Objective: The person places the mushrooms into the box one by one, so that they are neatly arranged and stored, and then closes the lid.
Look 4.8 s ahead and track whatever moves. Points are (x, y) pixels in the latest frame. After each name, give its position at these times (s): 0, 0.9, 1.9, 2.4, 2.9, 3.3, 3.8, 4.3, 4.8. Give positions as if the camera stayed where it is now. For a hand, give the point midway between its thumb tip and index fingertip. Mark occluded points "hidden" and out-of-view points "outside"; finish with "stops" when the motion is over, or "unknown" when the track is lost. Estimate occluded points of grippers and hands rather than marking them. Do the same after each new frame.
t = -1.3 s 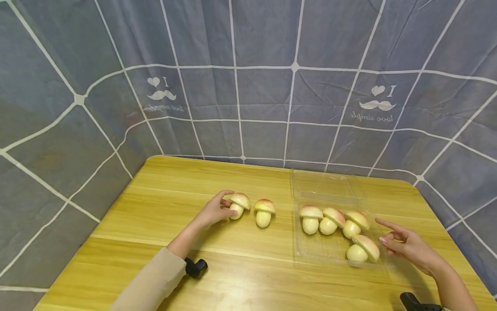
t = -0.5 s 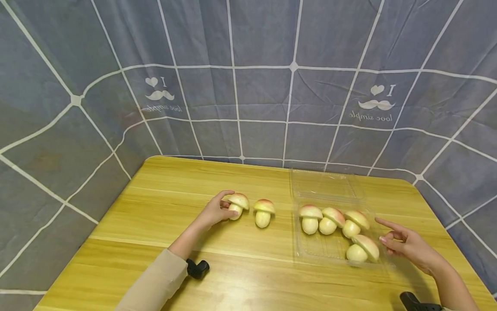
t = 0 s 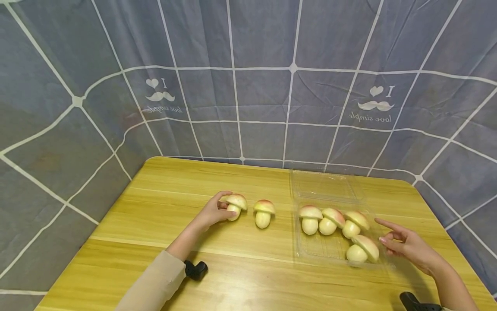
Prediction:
cream toy mushroom with pink cap: (235, 206) (237, 206) (245, 209) (257, 217) (264, 224) (274, 228) (285, 228) (299, 229) (307, 230)
left hand: (231, 204) (233, 204) (241, 207) (253, 216) (261, 221) (270, 225) (282, 224) (295, 226) (303, 228)

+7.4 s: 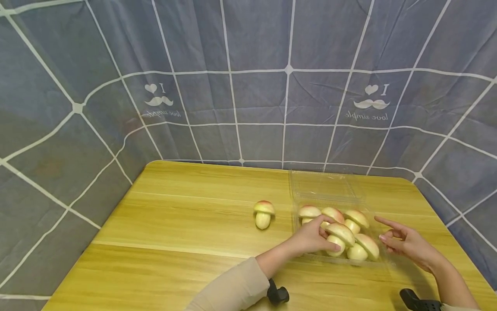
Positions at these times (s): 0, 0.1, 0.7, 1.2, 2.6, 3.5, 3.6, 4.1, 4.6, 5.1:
left hand: (336, 236) (336, 236) (336, 238) (335, 240) (333, 242) (332, 240) (332, 240) (331, 239) (326, 231) (302, 215)

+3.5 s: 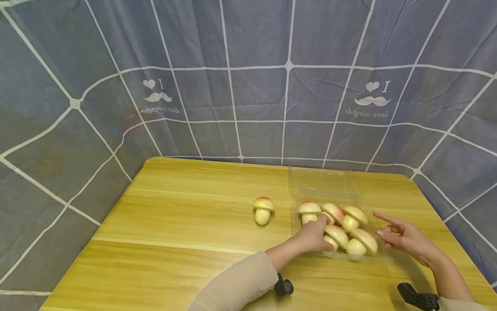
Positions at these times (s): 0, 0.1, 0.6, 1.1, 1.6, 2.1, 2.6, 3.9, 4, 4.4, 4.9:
left hand: (331, 237) (331, 236) (330, 236) (325, 228) (301, 212) (274, 203) (255, 203) (262, 209) stops

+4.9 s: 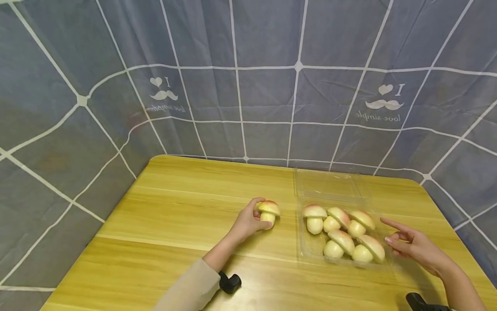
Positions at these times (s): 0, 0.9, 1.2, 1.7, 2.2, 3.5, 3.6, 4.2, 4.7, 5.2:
toy mushroom with red-yellow cap: (268, 213) (275, 213) (281, 215) (288, 219) (294, 220) (316, 230) (317, 231) (320, 235) stops
left hand: (266, 212) (274, 213) (279, 214) (285, 218) (293, 218) (313, 230) (315, 231) (319, 236) stops

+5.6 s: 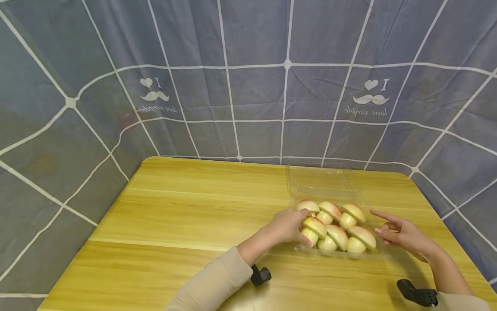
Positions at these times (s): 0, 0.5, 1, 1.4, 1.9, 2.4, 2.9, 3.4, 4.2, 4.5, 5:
left hand: (309, 232) (309, 230) (310, 230) (310, 230) (307, 230) (306, 232) (305, 229) (294, 205) (290, 192) stops

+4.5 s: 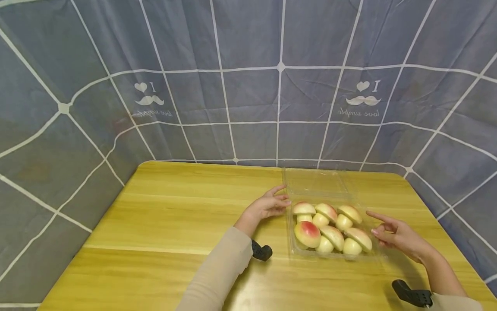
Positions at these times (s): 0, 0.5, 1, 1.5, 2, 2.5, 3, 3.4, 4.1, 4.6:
clear plastic box's hinged lid: (318, 182) (318, 182) (318, 179) (323, 167) (332, 167) (336, 172) (339, 183) (340, 206) (337, 218) (335, 221)
right hand: (368, 223) (367, 223) (367, 223) (367, 223) (367, 222) (367, 224) (371, 224) (378, 222) (375, 225) (376, 229)

